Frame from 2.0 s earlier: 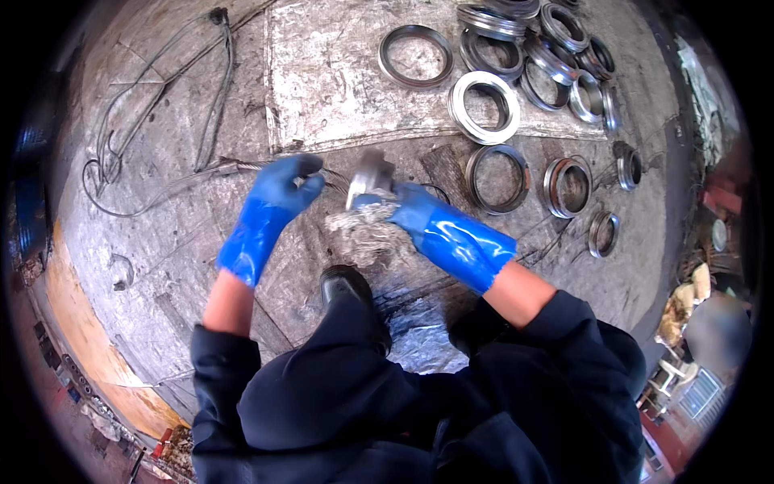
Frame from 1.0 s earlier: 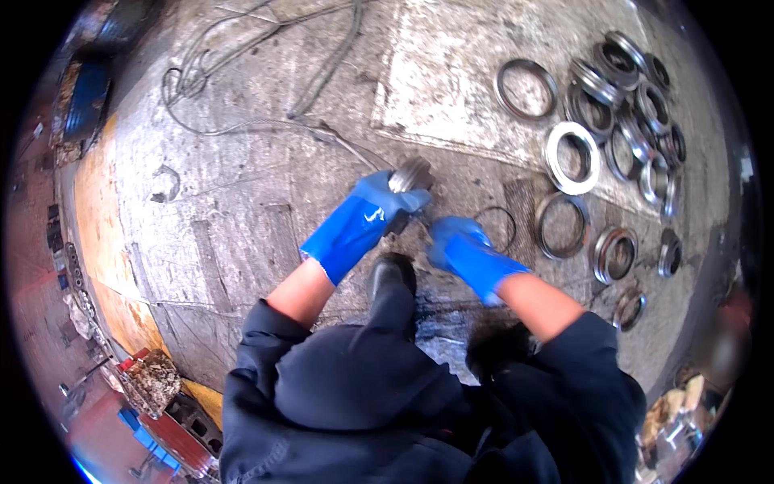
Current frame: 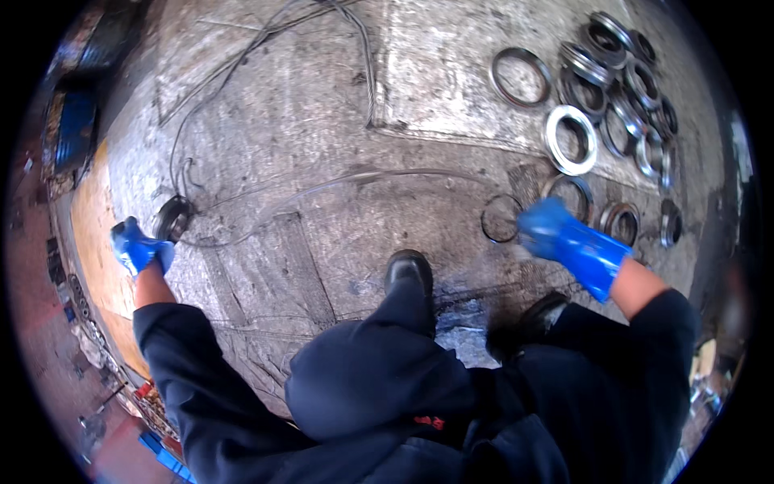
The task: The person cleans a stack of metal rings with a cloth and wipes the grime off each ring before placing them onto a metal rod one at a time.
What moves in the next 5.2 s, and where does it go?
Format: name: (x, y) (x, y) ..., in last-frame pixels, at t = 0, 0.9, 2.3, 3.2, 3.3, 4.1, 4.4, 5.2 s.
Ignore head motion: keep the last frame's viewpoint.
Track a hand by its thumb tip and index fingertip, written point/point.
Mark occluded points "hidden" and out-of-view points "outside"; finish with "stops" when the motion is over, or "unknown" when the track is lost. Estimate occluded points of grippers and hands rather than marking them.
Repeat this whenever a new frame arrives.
small grooved steel ring: (173, 219) (182, 251) stops
shiny wide steel ring: (570, 139) (581, 141) (465, 136) (475, 175) (466, 171) (499, 140) (480, 171) (492, 176)
dirty gray cloth: hidden hidden (467, 159) (458, 150) (452, 131) (495, 182) (474, 125) (491, 137)
steel wire cable: (360, 178) (274, 200) stops
left hand: (137, 215)/(135, 215) (506, 182)/(502, 176) (446, 178)/(459, 178) (475, 183)/(485, 181) (450, 174)/(469, 174) (488, 168)/(497, 169) (471, 169)/(487, 173) (486, 199)/(495, 201)
right hand: (520, 240)/(529, 232) (559, 175)/(566, 162) (458, 190)/(466, 145) (460, 155)/(461, 139) (448, 125)/(456, 134) (498, 184)/(506, 153) (460, 130)/(472, 111) (480, 129)/(498, 118)

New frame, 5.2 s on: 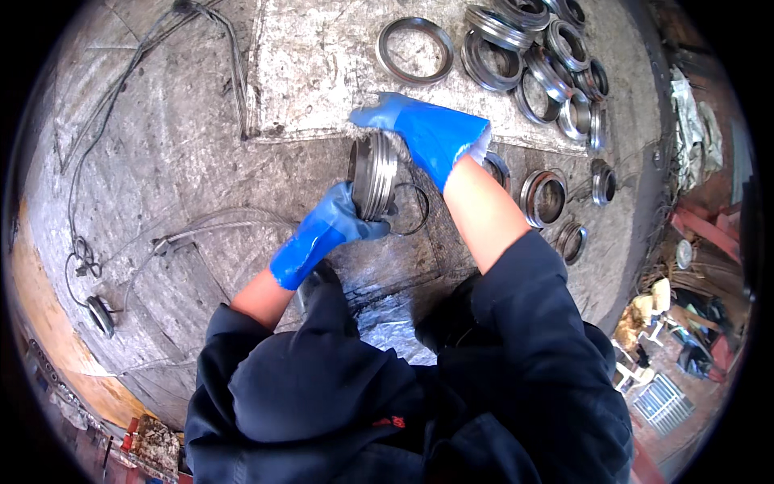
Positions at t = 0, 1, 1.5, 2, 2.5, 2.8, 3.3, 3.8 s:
shiny wide steel ring: (374, 175) (353, 125) (358, 176) (361, 174) (366, 179) (366, 147) (357, 144) (353, 141)
dirty gray cloth: (374, 126) (319, 186) (351, 122) (358, 111) (432, 130) (439, 129) (358, 88) (462, 121)
left hand: (376, 195)/(388, 193) (337, 173)/(347, 166) (361, 181)/(370, 170) (368, 182)/(382, 182) (386, 191)/(385, 169) (381, 162)/(384, 150) (374, 149)/(379, 129) (361, 124)/(377, 123)
right hand: (358, 121)/(383, 101) (340, 186)/(334, 148) (342, 133)/(351, 116) (351, 109)/(362, 109) (465, 94)/(443, 85) (456, 125)/(462, 105) (349, 97)/(361, 70) (471, 100)/(473, 75)

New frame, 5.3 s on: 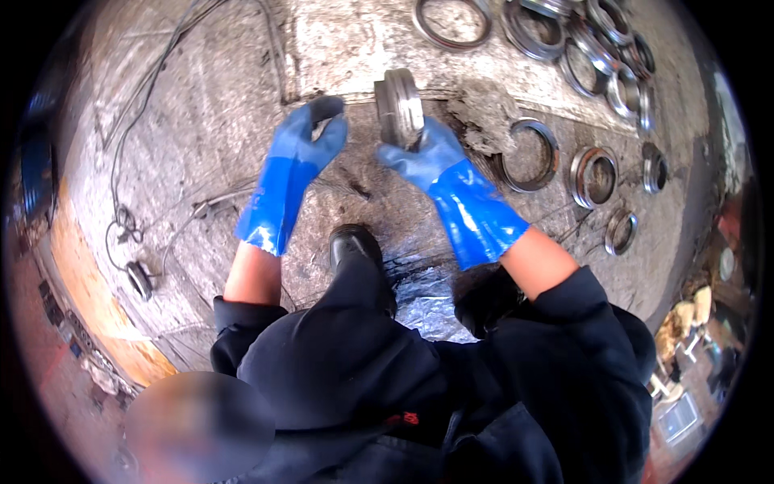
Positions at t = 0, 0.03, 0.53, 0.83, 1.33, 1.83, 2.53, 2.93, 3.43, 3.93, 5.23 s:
shiny wide steel ring: (399, 109) (401, 106) (412, 104) (410, 105) (305, 145) (282, 157) (241, 193) (146, 283) (150, 276) (154, 269) (154, 269)
dark grooved steel ring: (526, 155) (526, 155) (526, 155) (526, 155) (526, 155) (526, 155) (526, 155) (526, 155) (526, 155) (538, 148) (424, 124)
dirty gray cloth: (483, 115) (483, 115) (483, 115) (483, 115) (483, 115) (483, 115) (483, 115) (483, 115) (483, 115) (483, 115) (437, 89)
steel wire cable: (200, 209) (200, 209) (196, 213) (199, 216) (204, 217) (191, 217) (185, 245) (168, 224) (199, 169) stops
left hand: (340, 124)/(338, 108) (327, 130)/(323, 111) (300, 186)/(299, 169) (299, 176)/(296, 160) (298, 161)/(295, 152) (279, 163)/(273, 150) (265, 198)/(240, 168) (156, 267)/(135, 262) (222, 113)/(195, 80) (430, 194)/(430, 185) (418, 113)/(435, 117)
right hand: (386, 149)/(392, 129) (390, 146)/(394, 126) (413, 142)/(414, 108) (410, 146)/(411, 116) (309, 188)/(325, 167) (354, 165)/(364, 160) (389, 141)/(379, 125) (428, 84)/(410, 71) (454, 105)/(464, 89) (500, 187)/(509, 177) (448, 125)/(459, 68)

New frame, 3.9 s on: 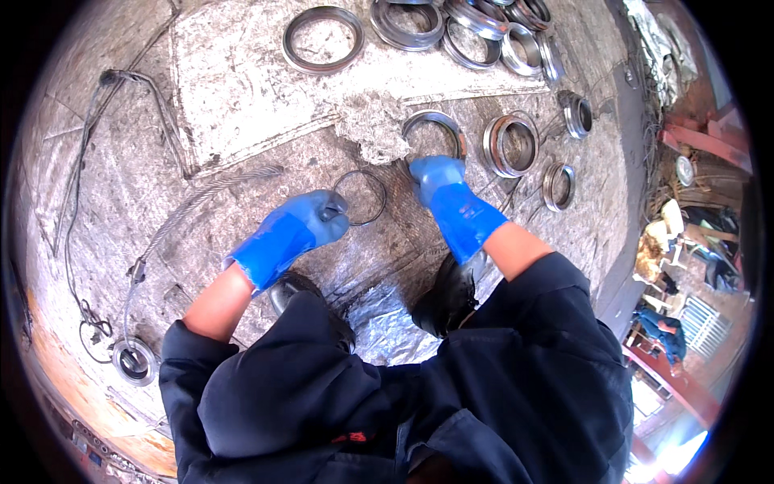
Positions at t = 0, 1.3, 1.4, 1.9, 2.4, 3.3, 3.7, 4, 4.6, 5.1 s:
dark grooved steel ring: (433, 140) (319, 166) (312, 115) (326, 137) (328, 178) (323, 150) (324, 169) (340, 163) (342, 172) (334, 191)
dirty gray cloth: (373, 126) (305, 127) (287, 175) (328, 88) (311, 135) (374, 68) (299, 131) (315, 123) (317, 129) (421, 27)
left hand: (341, 221)/(341, 211) (309, 147)/(326, 145) (313, 145)/(331, 141) (349, 173)/(349, 165) (327, 177)/(340, 165) (343, 161)/(351, 150) (319, 158)/(338, 149) (363, 198)/(356, 182) (362, 222)/(359, 201) (356, 207)/(354, 190)
right hand: (415, 188)/(421, 175) (318, 159)/(314, 98) (313, 182)/(290, 138) (302, 78)/(313, 76) (296, 131)/(297, 103) (358, 51)/(360, 47) (282, 129)/(296, 103) (305, 112)/(316, 95) (318, 114)/(315, 117) (376, 44)/(408, 53)

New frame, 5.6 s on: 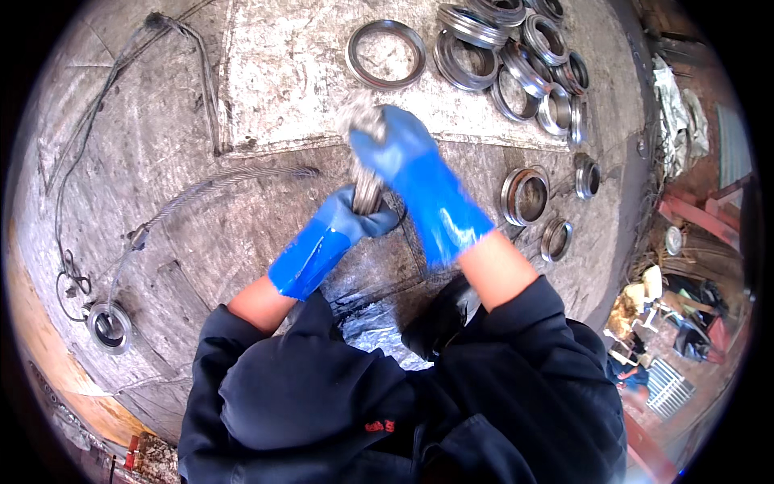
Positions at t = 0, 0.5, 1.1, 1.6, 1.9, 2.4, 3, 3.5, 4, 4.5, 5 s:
dark grooved steel ring: (366, 191) (390, 172) (344, 157) (324, 153) (236, 181) (102, 320) (114, 322) (124, 324) stops
rust-edged steel ring: (525, 196) (525, 196) (525, 196) (525, 196) (525, 196) (525, 196) (525, 196) (534, 197) (446, 156) (362, 159) (380, 149)
dirty gray cloth: (364, 121) (447, 103) (461, 104) (461, 104) (461, 104) (461, 104) (461, 104) (461, 104) (461, 104) (439, 93) (503, 79)
steel wire cable: (138, 238) (138, 238) (138, 238) (141, 221) (150, 260) (145, 272) (158, 239) stops
left hand: (374, 198)/(385, 198) (404, 218)/(400, 210) (365, 196)/(360, 189) (324, 181)/(327, 179) (259, 200)/(254, 198) (102, 327)/(101, 320) (215, 143)/(214, 134) (363, 204)/(364, 203) (396, 163)/(397, 152) (379, 186)/(378, 155) (400, 178)/(397, 158)
right hand: (358, 145)/(372, 127) (470, 111)/(492, 101) (361, 159)/(355, 150) (311, 158)/(308, 154) (347, 187)/(343, 171) (375, 173)/(364, 163) (404, 185)/(411, 175) (506, 205)/(521, 197) (437, 195)/(428, 174) (440, 105)/(475, 80) (494, 90)/(511, 75)

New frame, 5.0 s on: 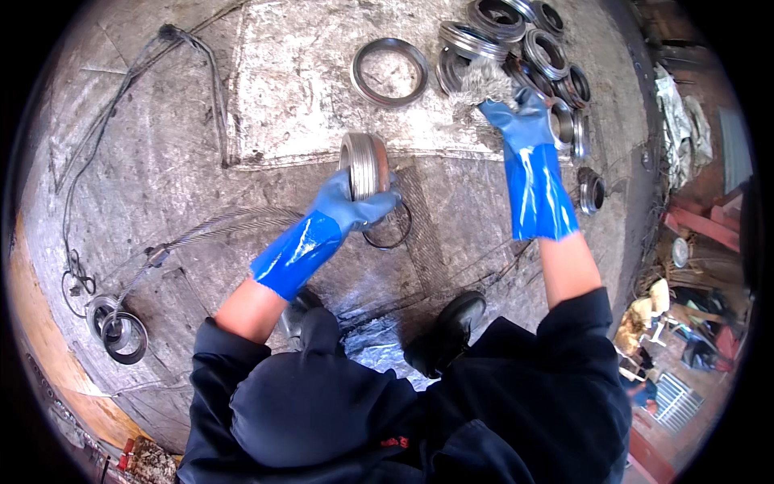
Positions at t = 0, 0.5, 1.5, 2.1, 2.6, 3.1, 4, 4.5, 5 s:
rust-edged steel ring: (365, 168) (370, 159) (384, 203) (377, 208) (368, 197) (368, 177) (377, 204) (368, 205) (380, 190)
dirty gray cloth: (486, 90) (356, 185) (384, 138) (455, 111) (370, 136) (354, 225) (494, 138) (352, 188) (393, 133)
left hand: (387, 196)/(385, 177) (366, 183)/(381, 166) (389, 243)/(395, 222) (398, 221)/(400, 209) (371, 208)/(385, 202) (391, 213)/(402, 210) (401, 227)/(397, 212) (390, 224)/(390, 212) (391, 240)/(384, 218)
right hand: (477, 102)/(494, 85) (357, 202)/(358, 158) (371, 147)/(381, 135) (449, 99)/(443, 89) (357, 149)/(366, 126) (377, 225)/(361, 198) (503, 138)/(489, 130) (365, 193)/(363, 154) (390, 132)/(396, 131)

